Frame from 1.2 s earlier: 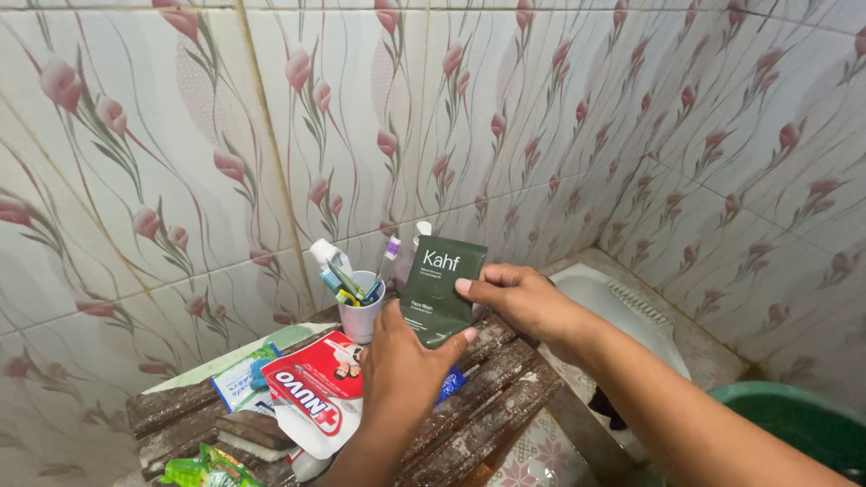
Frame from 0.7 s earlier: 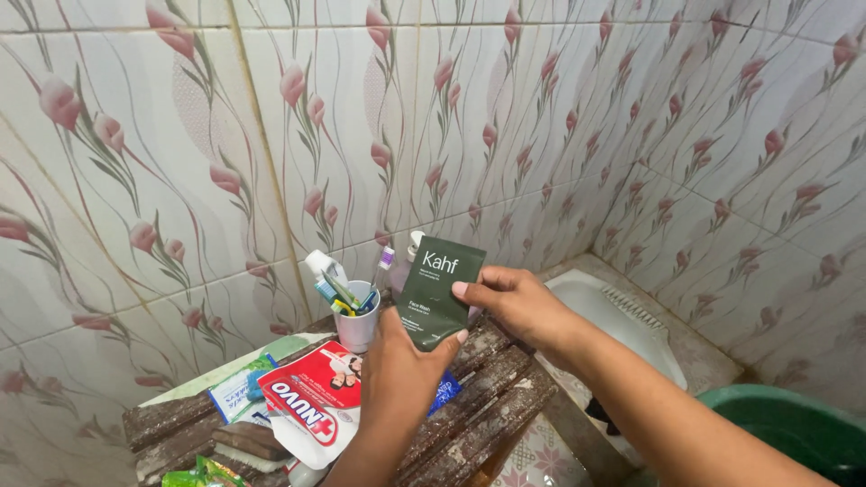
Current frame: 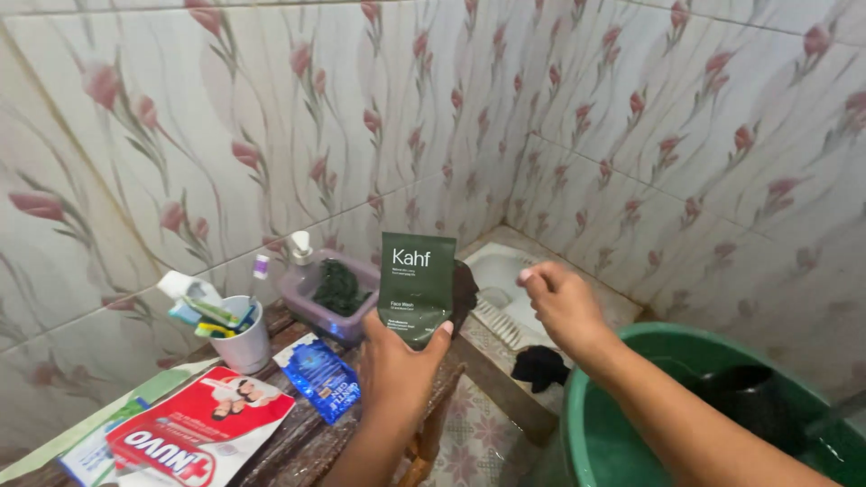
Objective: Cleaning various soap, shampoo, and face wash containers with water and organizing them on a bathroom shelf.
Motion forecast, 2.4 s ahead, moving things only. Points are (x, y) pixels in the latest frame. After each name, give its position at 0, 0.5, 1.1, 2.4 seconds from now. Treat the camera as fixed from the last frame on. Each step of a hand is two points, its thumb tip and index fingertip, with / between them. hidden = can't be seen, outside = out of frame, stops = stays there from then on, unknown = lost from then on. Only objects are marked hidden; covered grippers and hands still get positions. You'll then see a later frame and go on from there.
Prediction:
dark green Kahf face wash tube: (415, 287) (524, 298) (534, 325) (512, 305)
black plastic water dipper: (748, 406) (748, 406) (743, 404) (630, 212)
left hand: (447, 327)/(388, 312) (557, 328)/(507, 320) (556, 348)/(518, 333) (511, 306)/(507, 301)
right hand: (519, 281)/(519, 285) (665, 349)/(660, 352) (658, 370)/(652, 387) (614, 293)/(637, 317)

